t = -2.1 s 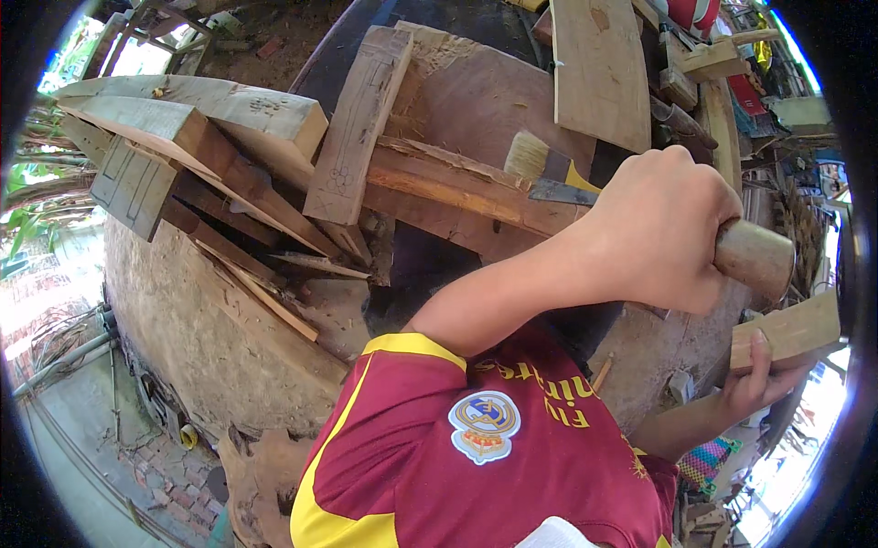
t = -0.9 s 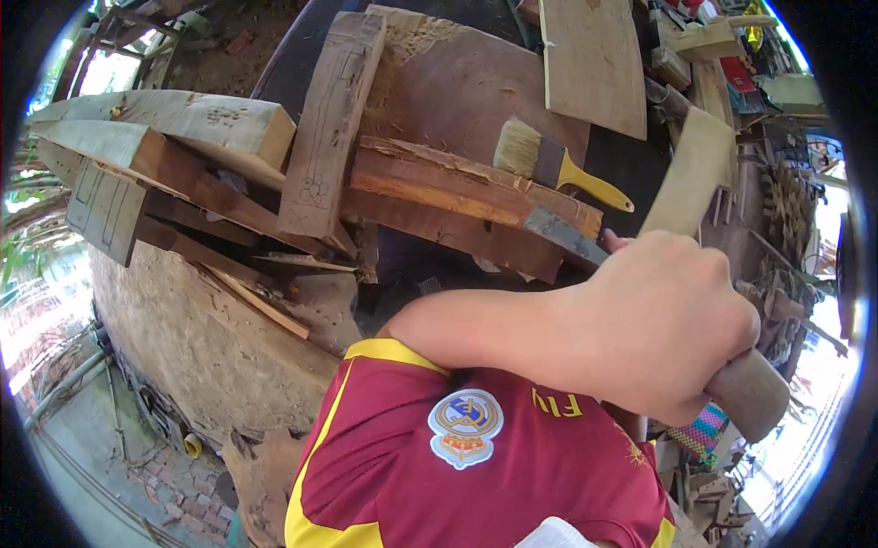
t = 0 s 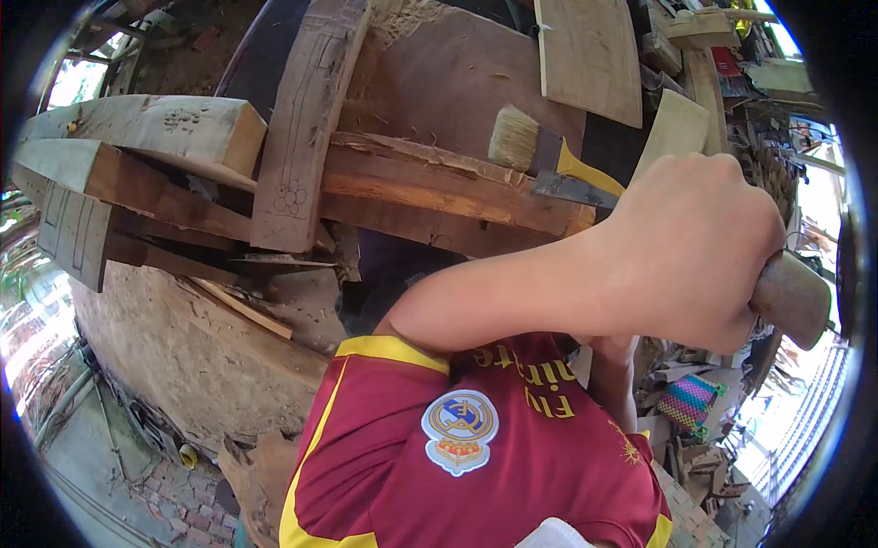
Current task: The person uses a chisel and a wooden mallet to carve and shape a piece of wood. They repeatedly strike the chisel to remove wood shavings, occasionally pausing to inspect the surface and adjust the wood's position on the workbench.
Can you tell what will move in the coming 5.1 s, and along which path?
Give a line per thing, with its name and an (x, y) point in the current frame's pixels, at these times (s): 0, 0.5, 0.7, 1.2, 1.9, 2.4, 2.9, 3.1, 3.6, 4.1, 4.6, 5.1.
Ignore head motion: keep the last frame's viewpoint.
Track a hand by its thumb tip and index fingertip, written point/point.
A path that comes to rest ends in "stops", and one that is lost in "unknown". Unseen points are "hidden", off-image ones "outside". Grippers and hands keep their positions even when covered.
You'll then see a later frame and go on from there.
wood-handled chisel: (782, 292) (790, 284) (789, 286) (789, 300) (785, 275) (778, 229) (768, 235) (759, 255) (718, 255) (673, 230) (654, 212) (644, 333)
pale wooden block mallet: hidden hidden hidden hidden hidden (815, 326) (808, 263) (800, 350) (745, 259) (714, 244) (712, 257) (679, 264)
left hand: (720, 303)/(726, 266) (729, 296)/(726, 257) (729, 295)/(728, 256) (727, 307)/(727, 263) (722, 294)/(720, 258) (725, 245)/(722, 217) (713, 247)/(713, 223) (707, 258)/(706, 233) (674, 254)/(678, 236) (646, 230)/(644, 214) (631, 221)/(632, 202) (608, 332)/(627, 313)

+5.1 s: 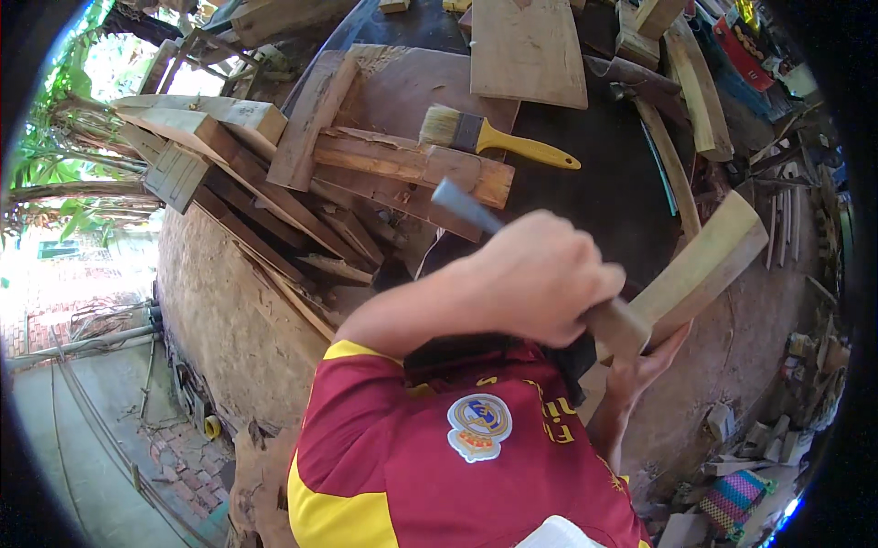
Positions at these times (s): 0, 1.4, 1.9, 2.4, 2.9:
wood-handled chisel: (612, 323) (274, 278) (197, 63) (266, 25) (280, 19)
pale wooden block mallet: (693, 274) (653, 207) (648, 200) stops
left hand: (565, 319)/(580, 291) (333, 292)/(321, 278) (227, 74)/(226, 92) (314, 36)/(300, 60) (329, 34)/(310, 56)
right hand: (620, 326)/(686, 307) (626, 275)/(679, 224) stops

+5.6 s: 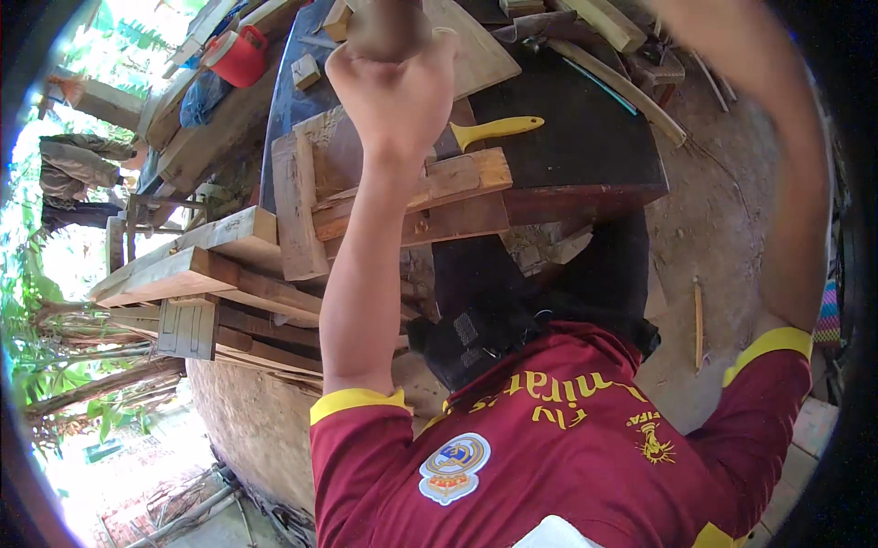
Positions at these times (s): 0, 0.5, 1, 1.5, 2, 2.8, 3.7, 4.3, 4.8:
wood-handled chisel: (388, 30) (426, 40) (577, 67) (615, 110) (620, 107) (597, 95) (604, 125) (430, 261) (369, 230)
pale wooden block mallet: hidden (691, 47) (747, 134) (762, 175) (781, 162) (720, 90) (676, 158) (643, 153) (637, 151)
left hand: (437, 39)/(422, 70) (455, 44)/(462, 54) (557, 89)/(539, 86) (578, 137)/(568, 130) (580, 144)/(566, 130) (566, 128)/(551, 119) (578, 154)/(559, 138) (428, 279)/(424, 232) (385, 234)/(354, 204)

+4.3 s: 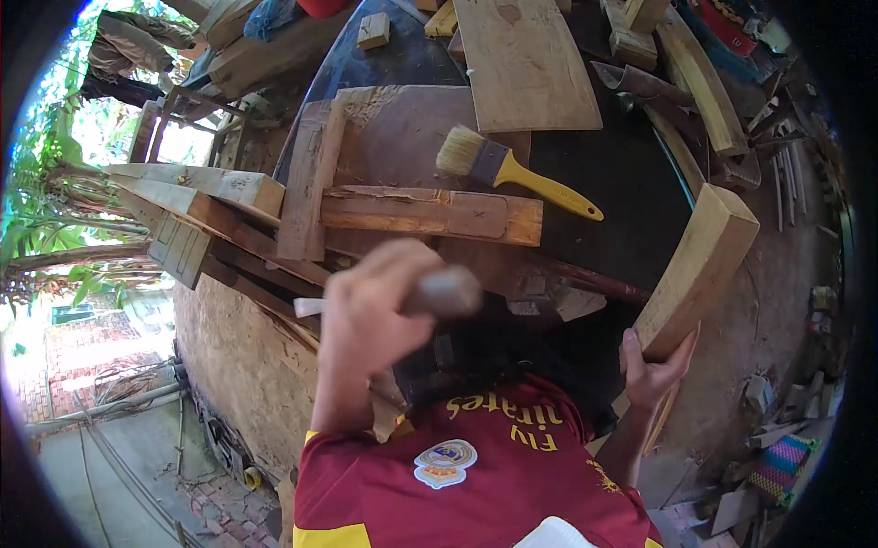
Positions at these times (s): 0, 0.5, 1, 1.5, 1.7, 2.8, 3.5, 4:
wood-handled chisel: (432, 293) (388, 228) (390, 266) (350, 266) (356, 251) (562, 246) (143, 144) (107, 254)
pale wooden block mallet: (697, 271) (692, 266) (695, 268) (703, 280) (705, 280) (714, 278) (692, 254) (385, 149)
reddish-brown carved wood piece: (432, 214) (452, 208) (455, 219) (381, 199) (379, 189) (362, 209) stops
left hand: (423, 307)/(439, 264) (402, 238)/(383, 195) (416, 268)/(390, 236) (379, 265)/(340, 263) (384, 252)/(344, 266) (514, 264)/(504, 223) (178, 117)/(199, 137) (117, 228)/(136, 255)
right hand: (633, 332)/(689, 310) (627, 327)/(685, 302) (630, 325)/(688, 305) (635, 324)/(693, 307) (637, 322)/(696, 308) (647, 317)/(704, 303) (630, 318)/(682, 270) (389, 217)/(399, 166)

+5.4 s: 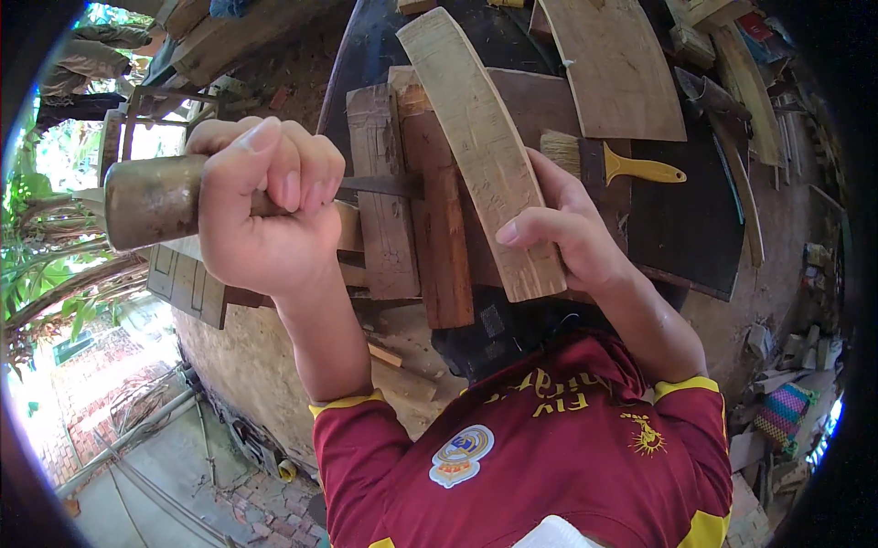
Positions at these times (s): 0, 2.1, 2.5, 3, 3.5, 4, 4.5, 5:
wood-handled chisel: (167, 200) (396, 21) (449, 17) (635, 21) (677, 41) (624, 45) (628, 73) (621, 80)
pale wooden block mallet: (484, 151) hidden hidden hidden (781, 87) (687, 80) (745, 88) (719, 119)
left hand: (239, 132)/(249, 165) (472, 41)/(458, 78) (524, 48)/(504, 65) (619, 93)/(572, 56) (647, 112)/(607, 83) (599, 98)/(574, 83) (592, 102)/(572, 85) (588, 103)/(570, 84)

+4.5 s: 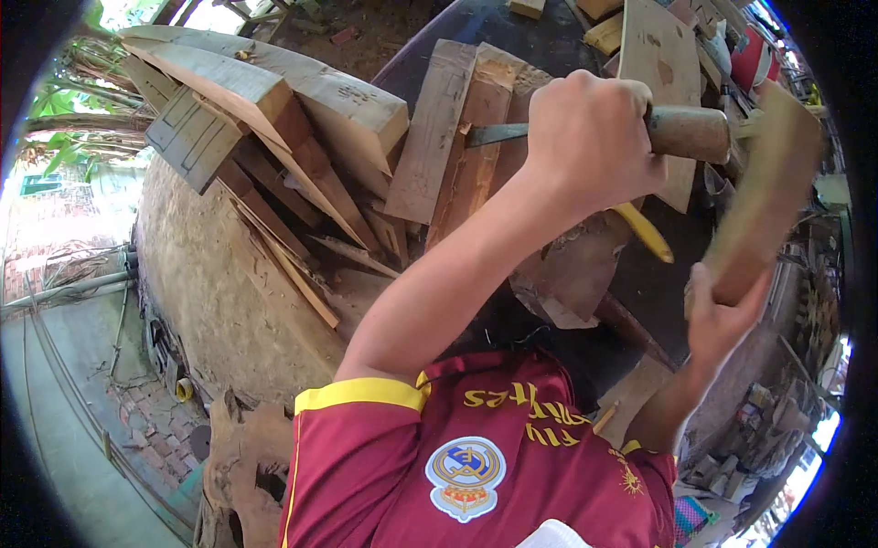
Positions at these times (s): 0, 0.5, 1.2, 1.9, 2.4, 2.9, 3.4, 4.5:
wood-handled chisel: (678, 132) (668, 137) (627, 99) (425, 280) (395, 289) (376, 308) (353, 224) (489, 221)
pale wooden block mallet: (761, 195) (730, 210) (701, 227) (645, 184) (656, 212) (669, 213) (681, 237) (680, 274)
reddish-brown carved wood piece: (472, 153) (472, 153) (478, 154) (483, 154) (486, 208) (485, 228) (483, 208) (574, 245)
left hand: (641, 139)/(632, 120) (637, 141)/(629, 121) (642, 130)/(625, 119) (454, 270)/(420, 255) (409, 297)/(394, 256) (400, 297)/(375, 274) (355, 234)/(364, 186) (460, 225)/(483, 199)
right hand: (705, 263)/(763, 245) (664, 277)/(724, 254) (648, 296)/(706, 247) (621, 263)/(681, 183) (629, 278)/(682, 212) (640, 262)/(694, 211) (647, 285)/(700, 241) (650, 327)/(692, 279)

